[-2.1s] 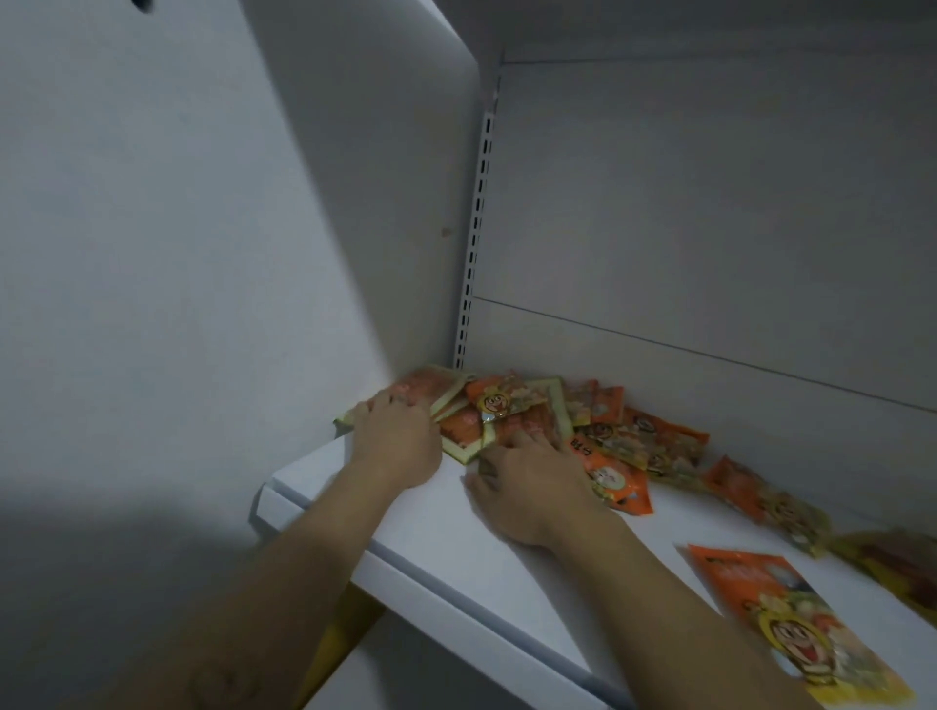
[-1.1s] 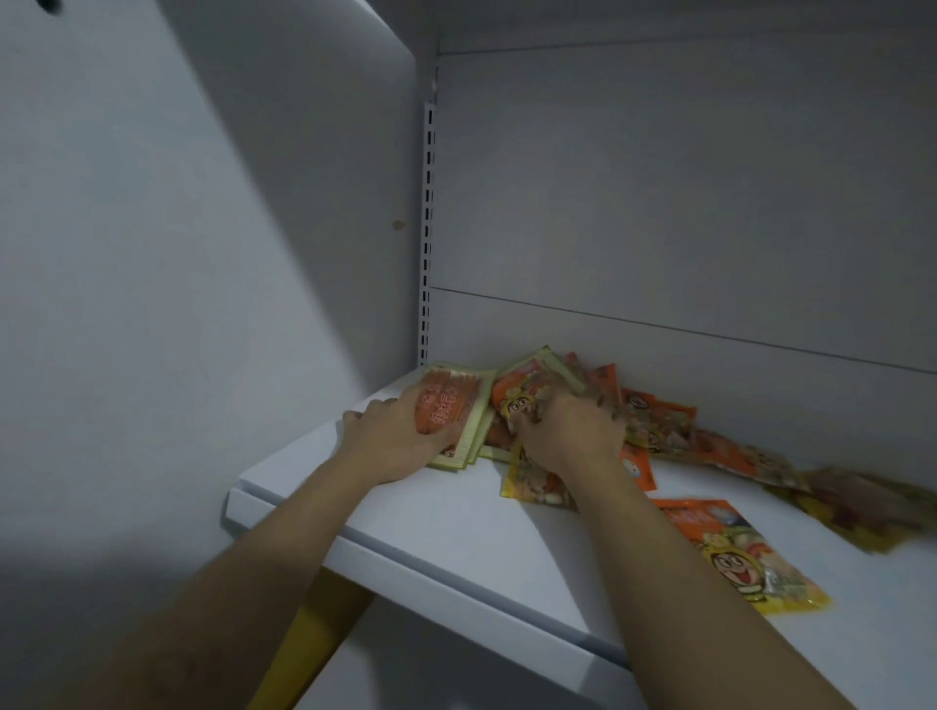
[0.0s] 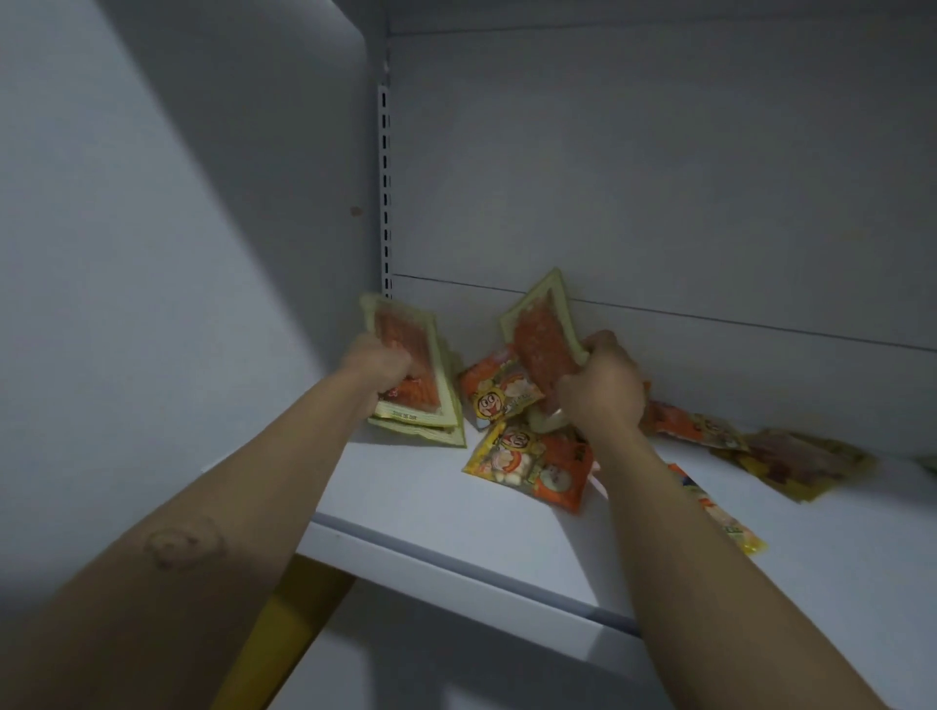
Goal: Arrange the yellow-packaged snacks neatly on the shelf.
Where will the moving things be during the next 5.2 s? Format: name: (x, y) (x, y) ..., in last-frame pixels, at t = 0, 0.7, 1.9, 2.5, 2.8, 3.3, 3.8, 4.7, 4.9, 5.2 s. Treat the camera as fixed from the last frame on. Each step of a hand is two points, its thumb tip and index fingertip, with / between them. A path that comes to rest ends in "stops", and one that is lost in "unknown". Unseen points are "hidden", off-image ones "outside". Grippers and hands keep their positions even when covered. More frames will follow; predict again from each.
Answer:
stack of yellow-edged spicy strip packs: (411, 369) (533, 311) outside outside outside (915, 419) outside outside (908, 461) outside
yellow-edged spicy strip pack: (545, 344) (622, 312) outside outside outside outside hidden hidden hidden hidden
left hand: (423, 375)/(420, 359) (574, 346)/(557, 324) outside outside outside outside/(913, 415) outside outside outside/(913, 459) outside
right hand: (570, 373)/(585, 352) (655, 342)/(660, 347) outside outside outside outside outside outside outside outside

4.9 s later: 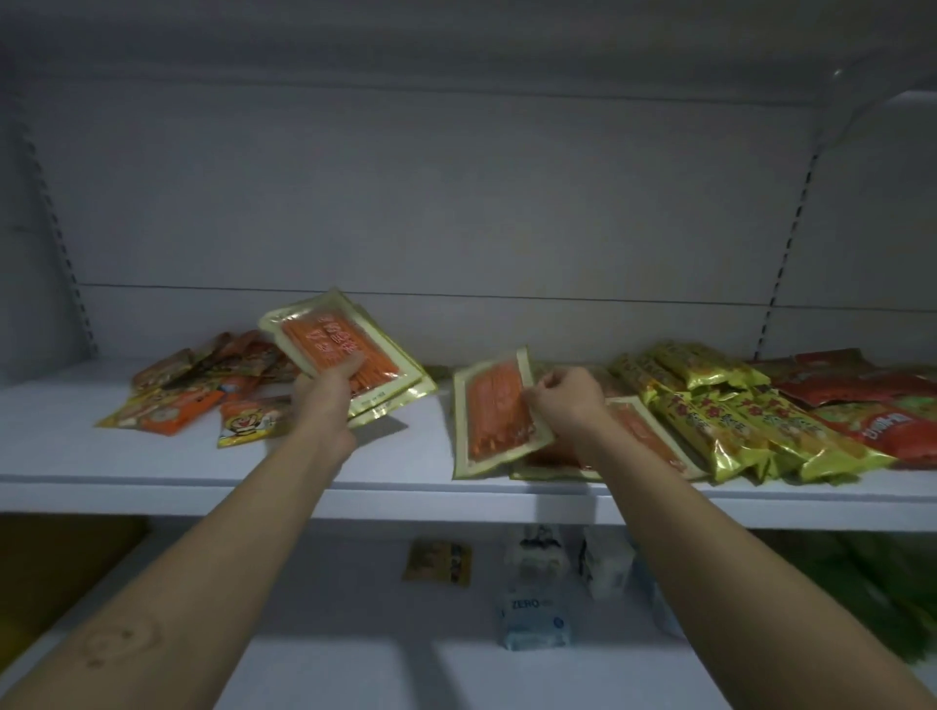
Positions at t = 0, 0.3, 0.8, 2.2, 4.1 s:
stack of yellow-edged spicy strip packs: (341, 354) (435, 387) (477, 401) (497, 402) (482, 327)
yellow-edged spicy strip pack: (496, 411) (490, 432) stops
yellow-edged spicy strip pack: (644, 436) (644, 436) (606, 424) (643, 396) (595, 393)
left hand: (371, 357)/(362, 355) (449, 399)/(443, 389) (487, 409)/(482, 401) (504, 410)/(499, 410) (493, 339)/(485, 341)
right hand: (526, 391)/(533, 401) (531, 403)/(559, 396) (590, 432)/(614, 435) (619, 372)/(658, 344) (589, 384)/(608, 377)

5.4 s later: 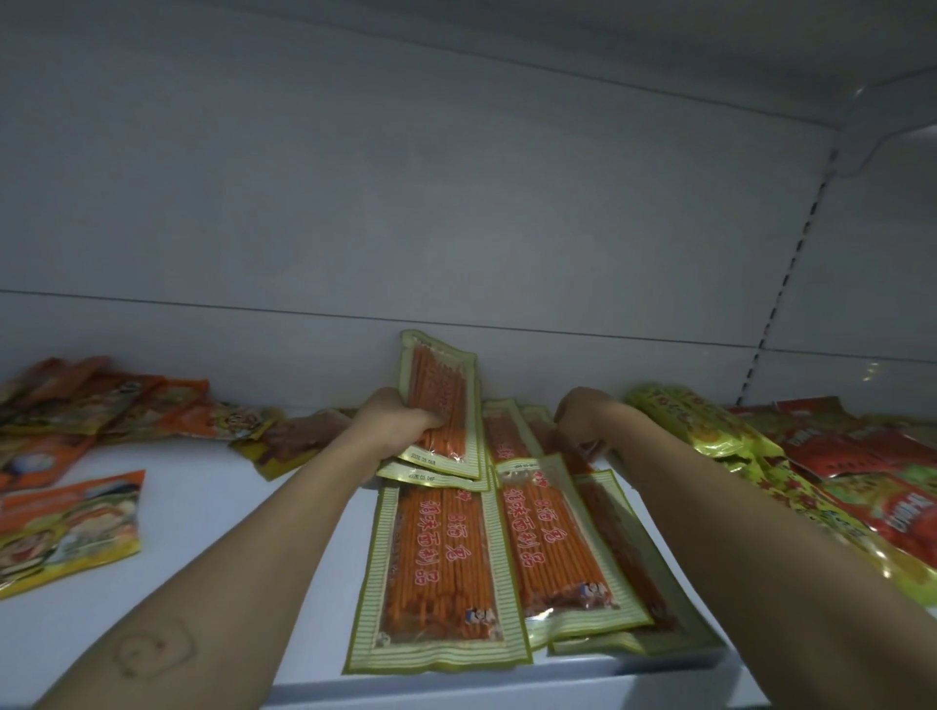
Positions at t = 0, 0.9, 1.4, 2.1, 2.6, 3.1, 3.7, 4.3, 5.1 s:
stack of yellow-edged spicy strip packs: (439, 404) (379, 368) (332, 466) (405, 559) (381, 569) (379, 556) stops
yellow-edged spicy strip pack: hidden (465, 372) (413, 437) (388, 434) stops
small gold snack pouch: (297, 441) (297, 441) (297, 441) (297, 441) (297, 441) (278, 459) (236, 451) (234, 438) (170, 356)
orange cartoon snack packet: (223, 422) (223, 422) (223, 422) (223, 422) (223, 422) (223, 422) (223, 422) (223, 422) (192, 335)
left hand: (447, 416)/(438, 419) (394, 392)/(387, 383) (324, 473)/(333, 470) (416, 567)/(392, 493) (379, 569)/(393, 505) (189, 523)/(199, 474) (87, 534)/(120, 500) (167, 454)/(168, 407) (123, 340)/(141, 341)
right hand: (562, 442)/(568, 446) (477, 355)/(498, 372) (428, 430)/(449, 422) (446, 484)/(450, 459) (398, 567)/(403, 524) (249, 500)/(276, 449) (244, 492)/(281, 480) (283, 429)/(282, 437) (279, 367)/(266, 360)

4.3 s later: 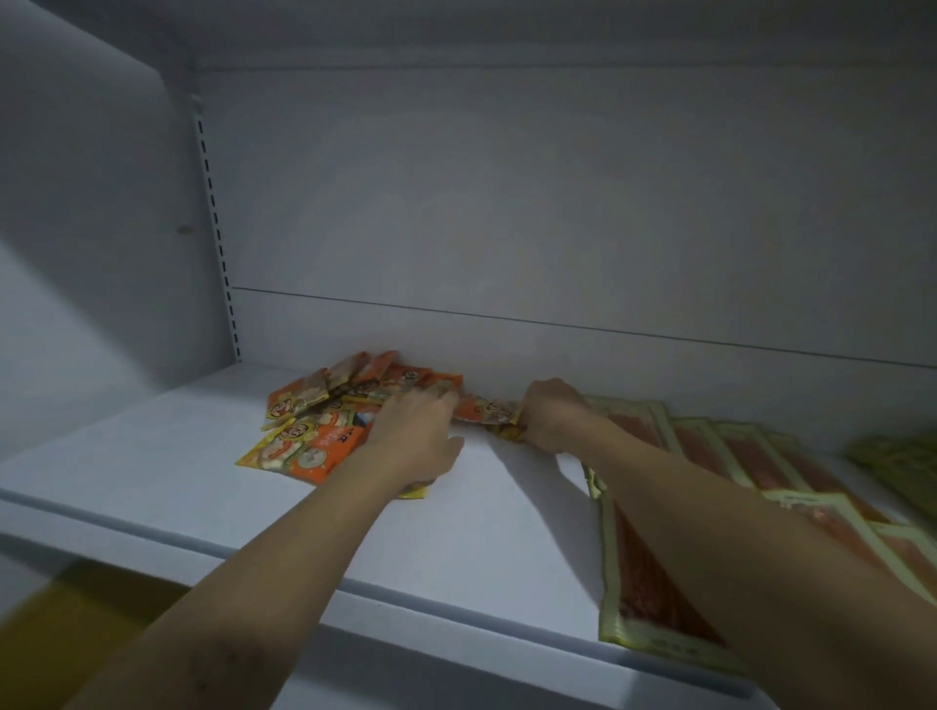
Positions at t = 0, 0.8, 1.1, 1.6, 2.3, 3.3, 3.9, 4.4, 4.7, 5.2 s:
small gold snack pouch: (514, 426) (499, 356) (489, 427) (450, 425) (450, 425) (450, 425) (450, 425) (427, 409) (440, 426) (420, 346)
orange cartoon snack packet: (482, 411) (468, 337) (432, 385) (396, 353) (386, 374) (356, 371) (375, 371) (315, 392) (322, 395) (280, 399)
orange cartoon snack packet: (297, 395) (297, 395) (297, 395) (309, 387) (324, 376) (341, 349) (372, 358) hidden hidden hidden
left hand: (462, 431)/(457, 395) (431, 340)/(440, 341) (404, 362)/(432, 358) (344, 335)/(365, 316) (323, 403)/(299, 373) (376, 378)/(364, 349) (403, 370)/(393, 366) (323, 389)/(299, 363) (349, 381)/(324, 353) (447, 371)/(430, 365)
right hand: (536, 423)/(540, 430) (543, 369)/(537, 363) (533, 434)/(525, 429) (384, 352)/(400, 353) (388, 378)/(409, 373) (385, 345)/(391, 357) (419, 417)/(452, 428) (448, 432)/(486, 422) (457, 432)/(493, 426) (481, 359)/(486, 333)

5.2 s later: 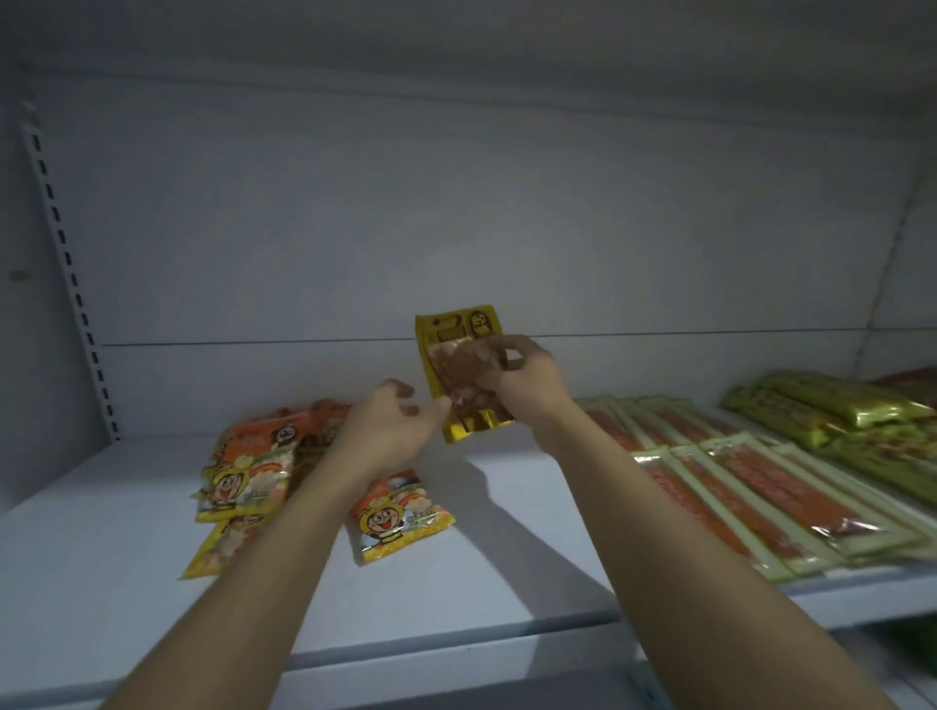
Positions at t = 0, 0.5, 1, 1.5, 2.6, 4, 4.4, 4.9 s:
small gold snack pouch: (467, 370) (768, 365) outside outside outside outside hidden hidden
left hand: (449, 396)/(416, 394) (730, 422)/(697, 388) outside outside outside outside outside outside
right hand: (475, 378)/(479, 352) (745, 397)/(745, 356) outside outside outside outside outside outside

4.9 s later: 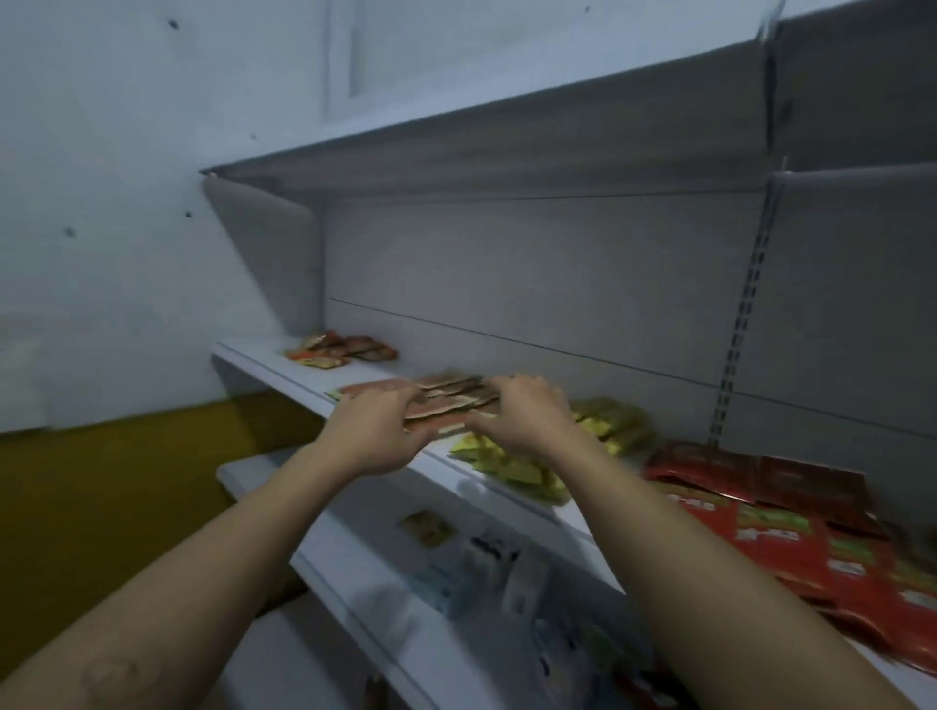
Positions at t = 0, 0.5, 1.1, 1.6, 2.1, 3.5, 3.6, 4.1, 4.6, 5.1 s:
stack of yellow-edged spicy strip packs: (360, 386) (360, 386) (360, 386) (340, 376) (372, 390) (386, 400) (387, 405) (394, 417) stops
yellow-edged spicy strip pack: (424, 381) (424, 381) (424, 381) (424, 381) (424, 381) (424, 381) (424, 381) (425, 381) (452, 385) (477, 389)
left hand: (440, 422)/(428, 388) (268, 408)/(254, 387) (343, 375)/(338, 362) (385, 389)/(388, 380) (390, 400)/(412, 383) (388, 406)/(420, 392) (396, 390)/(421, 380) (424, 381)/(425, 384) (447, 387)/(457, 381) (462, 394)/(470, 385)
right hand: (459, 417)/(483, 382) (270, 401)/(295, 372) (348, 365)/(373, 354) (398, 384)/(433, 385) (406, 402)/(434, 409) (438, 411)/(454, 418) (438, 409)/(459, 423) (459, 382)/(485, 388) (472, 397)/(501, 399) (496, 397)/(506, 399)

